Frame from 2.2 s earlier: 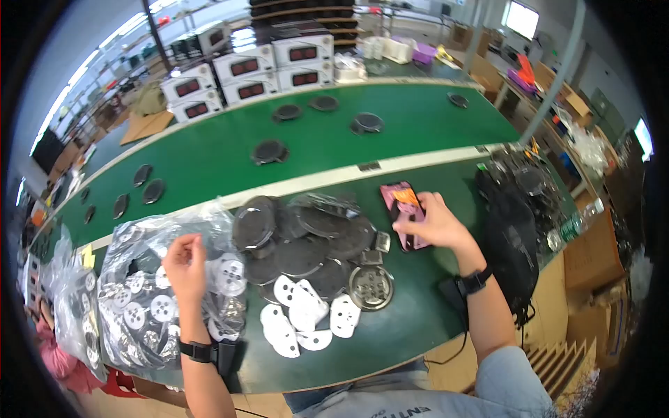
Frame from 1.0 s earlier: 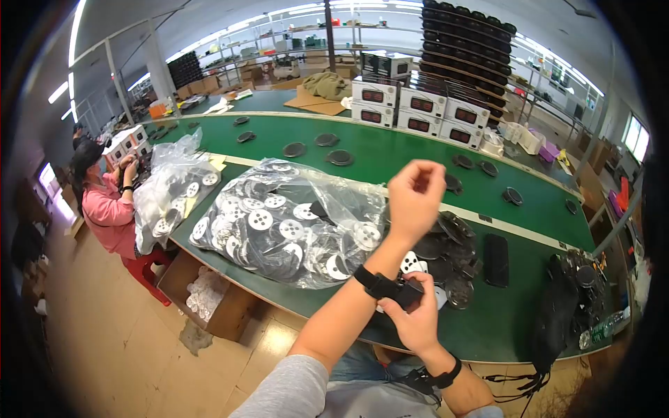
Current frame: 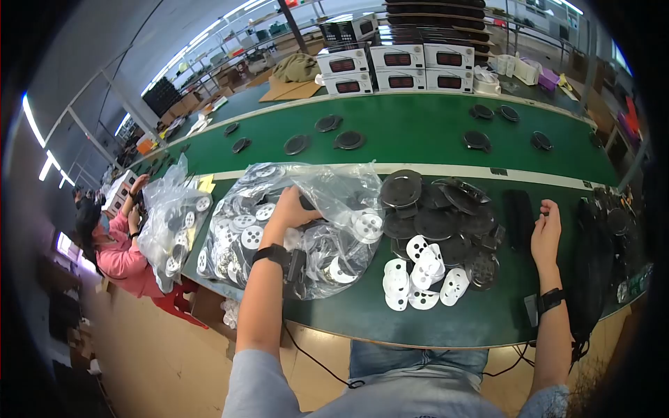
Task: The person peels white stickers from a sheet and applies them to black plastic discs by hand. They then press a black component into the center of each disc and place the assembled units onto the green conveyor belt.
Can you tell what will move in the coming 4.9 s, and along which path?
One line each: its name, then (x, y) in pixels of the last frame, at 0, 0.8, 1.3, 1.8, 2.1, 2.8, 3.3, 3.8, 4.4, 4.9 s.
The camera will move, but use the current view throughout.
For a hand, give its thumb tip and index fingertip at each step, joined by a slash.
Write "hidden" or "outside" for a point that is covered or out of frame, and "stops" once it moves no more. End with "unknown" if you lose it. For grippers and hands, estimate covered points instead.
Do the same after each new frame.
black round adhesive pad: hidden (462, 225) (456, 229) (456, 226) (457, 228) (455, 232) (453, 231) (401, 197) (412, 197) (429, 208)
white sticker backing with holes: hidden (462, 225) (457, 229) (457, 226) (458, 228) (456, 232) (455, 231) (464, 243) hidden hidden
left hand: (319, 213)/(307, 193) (449, 235)/(457, 209) (443, 242)/(443, 227) (441, 246)/(446, 237) (444, 250)/(447, 240) (445, 253)/(450, 246) (443, 253)/(448, 246) (381, 196)/(383, 199) (393, 199)/(396, 198) (408, 206)/(408, 197)
right hand: (544, 217)/(545, 204) (475, 226)/(473, 217) (465, 239)/(467, 228) (461, 242)/(464, 232) (462, 243)/(465, 234) (463, 249)/(463, 242) (461, 250)/(464, 244) (471, 256)/(476, 249) (510, 223)/(534, 200) (521, 209)/(538, 185)

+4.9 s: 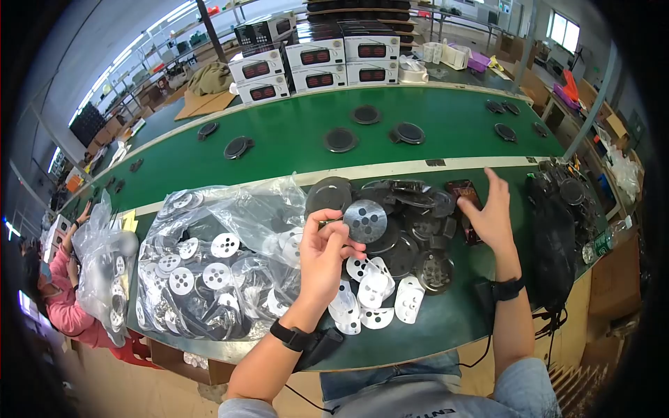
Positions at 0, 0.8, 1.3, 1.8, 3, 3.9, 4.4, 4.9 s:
black round adhesive pad: (365, 222) (424, 245) (444, 224) (401, 247) (395, 244) (394, 247) (453, 134) (509, 145)
black plastic disc: (329, 198) (329, 198) (330, 202) (383, 254) (392, 247) (393, 248) (452, 134) (509, 146)
left hand: (340, 224)/(339, 213) (402, 265)/(412, 263) (317, 205)/(298, 199) (383, 263)/(380, 231) (392, 278)/(387, 238) (381, 262)/(373, 241) (257, 221)/(258, 216) (221, 236)/(211, 231)
right hand: (469, 201)/(485, 172) (414, 271)/(431, 235) (431, 252)/(437, 209) (402, 279)/(404, 246) (398, 273)/(406, 238) (405, 251)/(417, 226) (471, 201)/(457, 179) (428, 240)/(420, 218)

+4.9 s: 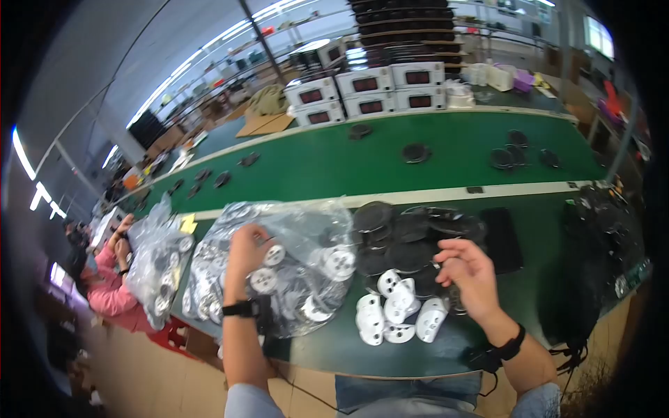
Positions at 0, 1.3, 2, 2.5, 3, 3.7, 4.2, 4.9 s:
black round adhesive pad: (273, 254) (423, 266) (425, 268) (427, 270) (383, 244) (460, 275) (471, 243) (470, 241)
white sticker backing with holes: (273, 254) (416, 269) (418, 273) (419, 276) (420, 286) (431, 317) stops
black plastic disc: hidden (313, 153) (313, 153) (313, 153) (313, 153) (313, 153) (313, 153) (340, 133)
left hand: (271, 245)/(263, 240) (412, 286)/(414, 278) (419, 288)/(418, 282) (419, 291)/(420, 284) (361, 246)/(369, 250) (416, 304)/(421, 297) (315, 159)/(312, 146) (339, 139)/(336, 141)
right hand: (446, 264)/(443, 243) (431, 287)/(430, 274) (432, 288)/(433, 281) (433, 288)/(436, 283) (438, 287)/(443, 282) (439, 298)/(470, 251) (498, 234)/(477, 241) (484, 233)/(473, 236)

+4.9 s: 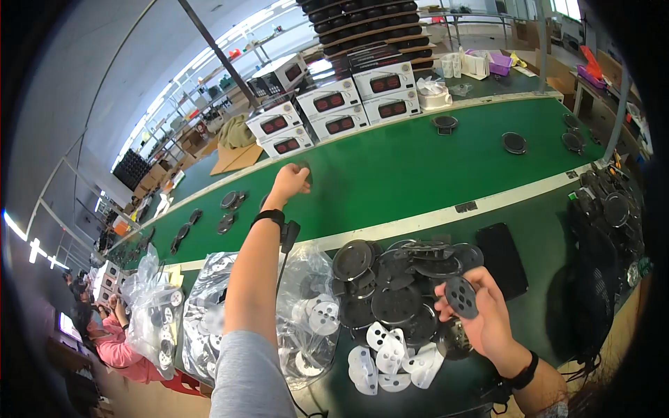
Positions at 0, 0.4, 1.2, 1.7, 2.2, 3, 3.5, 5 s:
black round adhesive pad: (461, 297) (447, 322) (443, 308) (456, 301) (463, 301) (465, 301) (442, 314) hidden
black plastic disc: (302, 172) (301, 273) (531, 167) stops
black plastic disc: (226, 223) (226, 223) (226, 223) (241, 208) (247, 194) (420, 327) hidden hidden
black plastic disc: (238, 200) (238, 200) (238, 200) (238, 200) (238, 200) (275, 179) (318, 164) (628, 314)
black plastic disc: (229, 199) (229, 199) (229, 199) (229, 199) (229, 199) (266, 176) (297, 154) hidden
left hand: (306, 173)/(305, 175) (304, 278)/(310, 245) (254, 226)/(240, 216) (248, 205)/(245, 198) (252, 201)/(249, 192) (282, 188)/(272, 177) (304, 169)/(309, 153) (611, 317)/(627, 301)
right hand: (478, 289)/(464, 288) (471, 319)/(452, 318) (470, 295)/(447, 303) (472, 280)/(463, 296) (484, 282)/(470, 297) (475, 278)/(471, 295) (448, 305)/(438, 311) (415, 346)/(420, 336)

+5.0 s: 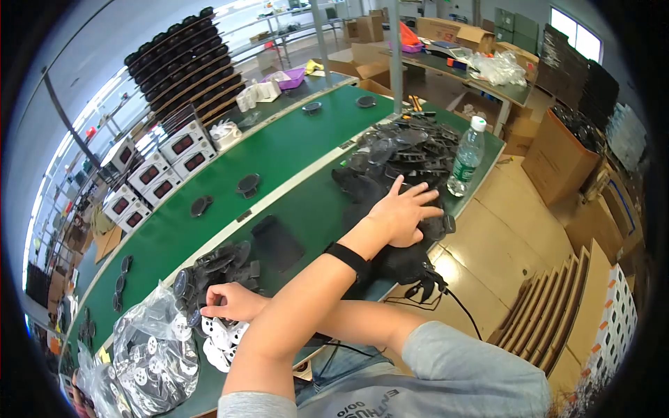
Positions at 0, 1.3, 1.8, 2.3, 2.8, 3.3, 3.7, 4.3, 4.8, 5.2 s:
black round adhesive pad: hidden hidden (224, 288) (228, 270) (224, 280) (223, 281) (207, 308) (209, 297) stops
black plastic disc: (185, 282) (185, 282) (185, 282) (185, 282) (185, 282) (178, 284) (197, 308) (206, 303) stops
left hand: (416, 235)/(436, 212) (374, 220)/(377, 198) (138, 297)/(139, 294) (171, 310)/(171, 306) (176, 303)/(164, 291) (168, 286)/(169, 290) (183, 306)/(182, 292) (201, 322)/(188, 291) (196, 323)/(188, 295) (200, 324)/(190, 297)
right hand: (203, 314)/(212, 310) (207, 313)/(210, 306) (208, 288)/(211, 290) (220, 255)/(214, 266) (219, 263)/(216, 274) (215, 266)/(210, 278) (201, 313)/(199, 297) (209, 319)/(208, 289) (208, 322)/(208, 294) (208, 322)/(208, 296)

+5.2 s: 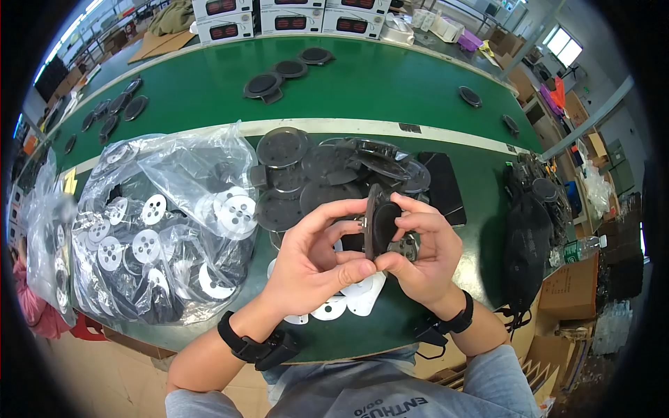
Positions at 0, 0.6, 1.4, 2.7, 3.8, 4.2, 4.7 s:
black round adhesive pad: (385, 226) (365, 224) (451, 92) (402, 42) stops
black plastic disc: (376, 223) (361, 222) (453, 91) (402, 43) stops
black plastic disc: hidden hidden (156, 25) (156, 25) (206, 29) (219, 38) (187, 55)
left hand: (372, 268)/(368, 204) (359, 247)/(351, 203) (293, 197)/(309, 190) (160, 33)/(155, 42) (192, 46)/(190, 54) (223, 50)/(209, 60) (192, 63)/(181, 76)
right hand: (372, 265)/(400, 221) (368, 260)/(381, 222) (443, 196)/(442, 153) (397, 218)/(397, 223) (402, 220)/(401, 216) (413, 219)/(408, 200) (417, 219)/(406, 202)

